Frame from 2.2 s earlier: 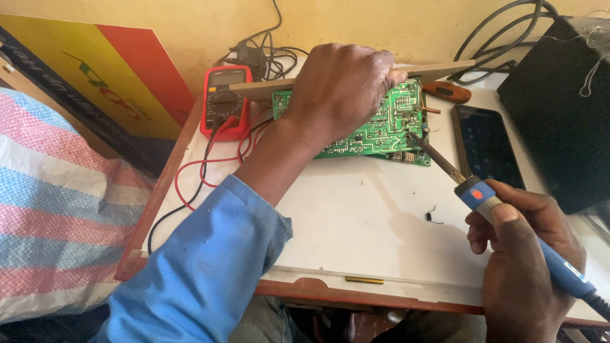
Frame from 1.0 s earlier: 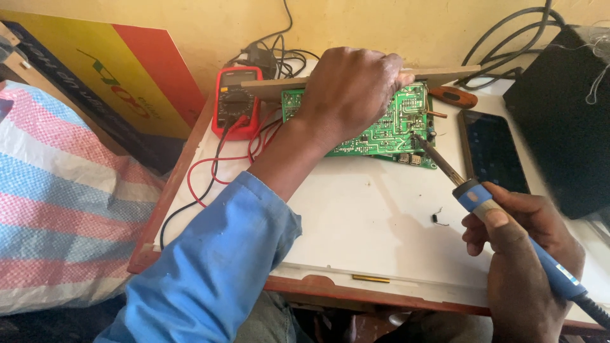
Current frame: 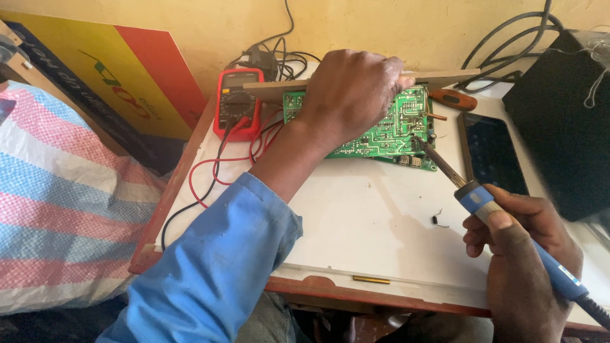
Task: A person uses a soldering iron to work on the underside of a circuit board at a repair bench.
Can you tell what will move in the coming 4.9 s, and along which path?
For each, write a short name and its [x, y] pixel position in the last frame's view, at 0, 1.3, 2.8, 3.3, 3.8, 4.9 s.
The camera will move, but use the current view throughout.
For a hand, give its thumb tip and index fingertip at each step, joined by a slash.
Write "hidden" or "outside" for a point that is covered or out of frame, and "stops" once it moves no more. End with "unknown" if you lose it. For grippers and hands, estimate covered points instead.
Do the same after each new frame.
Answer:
right hand: [494, 215]/[490, 195] [506, 223]/[503, 199] [492, 218]/[483, 204] [505, 221]/[489, 202] [506, 221]/[492, 203] [495, 222]/[496, 208]

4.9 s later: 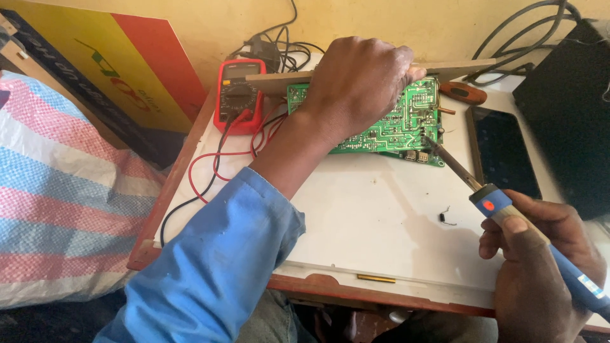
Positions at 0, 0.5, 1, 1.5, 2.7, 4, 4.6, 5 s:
blue and grey soldering iron: [494, 204] [480, 205] [470, 207] [488, 203] [503, 211] [498, 199] [498, 196] [488, 197]
green circuit board with attached wooden panel: [370, 108] [369, 106] [369, 107] [367, 107] [370, 109] [373, 97] [370, 93] [370, 92]
left hand: [419, 66]/[390, 79] [417, 65]/[390, 76] [417, 67]/[388, 76] [415, 65]/[387, 76] [421, 67]/[386, 80] [418, 58]/[350, 65] [402, 50]/[347, 68] [403, 47]/[347, 68]
right hand: [510, 221]/[510, 205] [486, 216]/[495, 203] [475, 222]/[488, 203] [507, 224]/[503, 203] [533, 231]/[521, 213] [515, 211]/[514, 202] [519, 213]/[517, 198] [504, 213]/[505, 202]

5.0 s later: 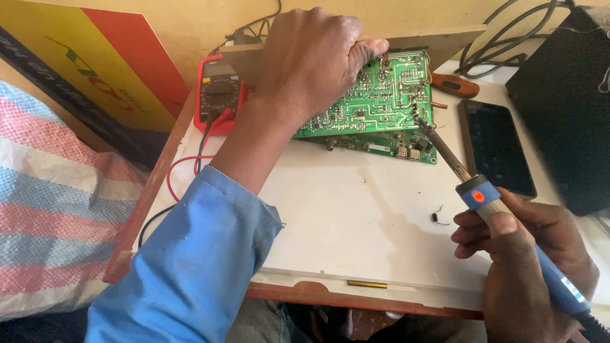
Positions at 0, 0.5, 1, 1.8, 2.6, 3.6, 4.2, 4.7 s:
blue and grey soldering iron: [480, 196] [478, 195] [473, 196] [495, 192] [525, 197] [489, 198] stops
left hand: [390, 39]/[331, 62] [389, 36]/[331, 60] [389, 36]/[329, 58] [388, 42]/[333, 61] [393, 51]/[333, 64] [390, 52]/[334, 64] [389, 47]/[334, 62] [391, 46]/[336, 61]
right hand: [498, 214]/[498, 201] [497, 214]/[493, 198] [489, 218]/[490, 200] [534, 212]/[518, 208] [559, 219]/[528, 211] [517, 216]/[501, 202] [499, 217]/[502, 201] [515, 215]/[498, 201]

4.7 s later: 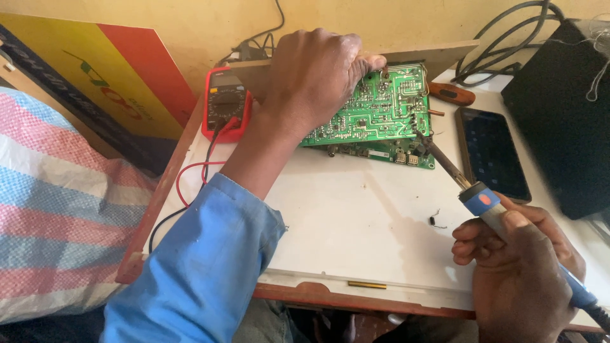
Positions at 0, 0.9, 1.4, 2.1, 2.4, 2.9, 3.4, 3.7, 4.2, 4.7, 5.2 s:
blue and grey soldering iron: [482, 202] [467, 209] [488, 200] [478, 199] [481, 200] [480, 201] [482, 200] [482, 200] [492, 202] [480, 205] [476, 203]
right hand: [508, 219]/[492, 206] [524, 219]/[493, 210] [519, 217]/[499, 203] [500, 216]/[491, 200] [504, 218]/[494, 203] [498, 219]/[494, 204] [501, 220]/[497, 206] [503, 219]/[497, 206] [520, 224]/[512, 203] [495, 226]/[495, 203] [491, 226]/[496, 198]

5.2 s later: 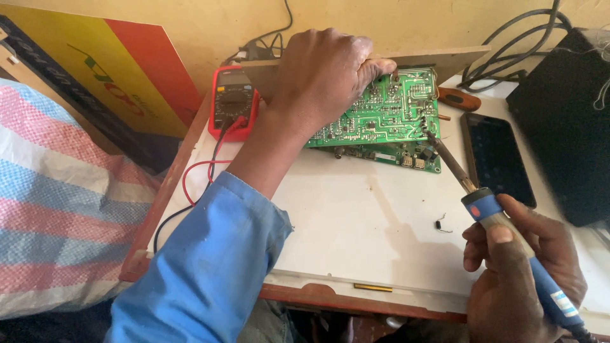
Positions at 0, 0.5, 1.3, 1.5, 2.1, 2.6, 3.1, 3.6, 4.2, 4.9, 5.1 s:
blue and grey soldering iron: [484, 208] [472, 208] [493, 206] [486, 207] [482, 211] [483, 210] [483, 209] [469, 205] [451, 207] stops
right hand: [500, 231]/[504, 204] [484, 218]/[488, 205] [521, 229]/[505, 208] [515, 229]/[503, 209] [511, 234]/[496, 209] [512, 233]/[496, 211] [507, 232]/[499, 208] [486, 224]/[490, 201] [448, 231]/[465, 204] [441, 233]/[458, 204] [441, 234]/[458, 205]

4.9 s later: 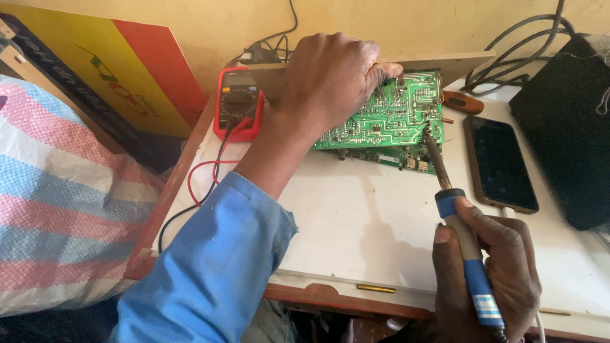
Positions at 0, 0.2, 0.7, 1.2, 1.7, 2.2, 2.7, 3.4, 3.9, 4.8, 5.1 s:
blue and grey soldering iron: [452, 206] [453, 210] [460, 206] [461, 208] [449, 209] [444, 207] [446, 210] [452, 205] [441, 203] stops
right hand: [445, 235]/[462, 207] [445, 236]/[462, 208] [460, 233]/[478, 207] [465, 235]/[479, 208] [441, 237]/[454, 211] [440, 230]/[457, 206] [448, 235]/[464, 210] [447, 231]/[466, 206] [433, 226]/[454, 200] [432, 229]/[452, 202] [428, 228]/[450, 198]

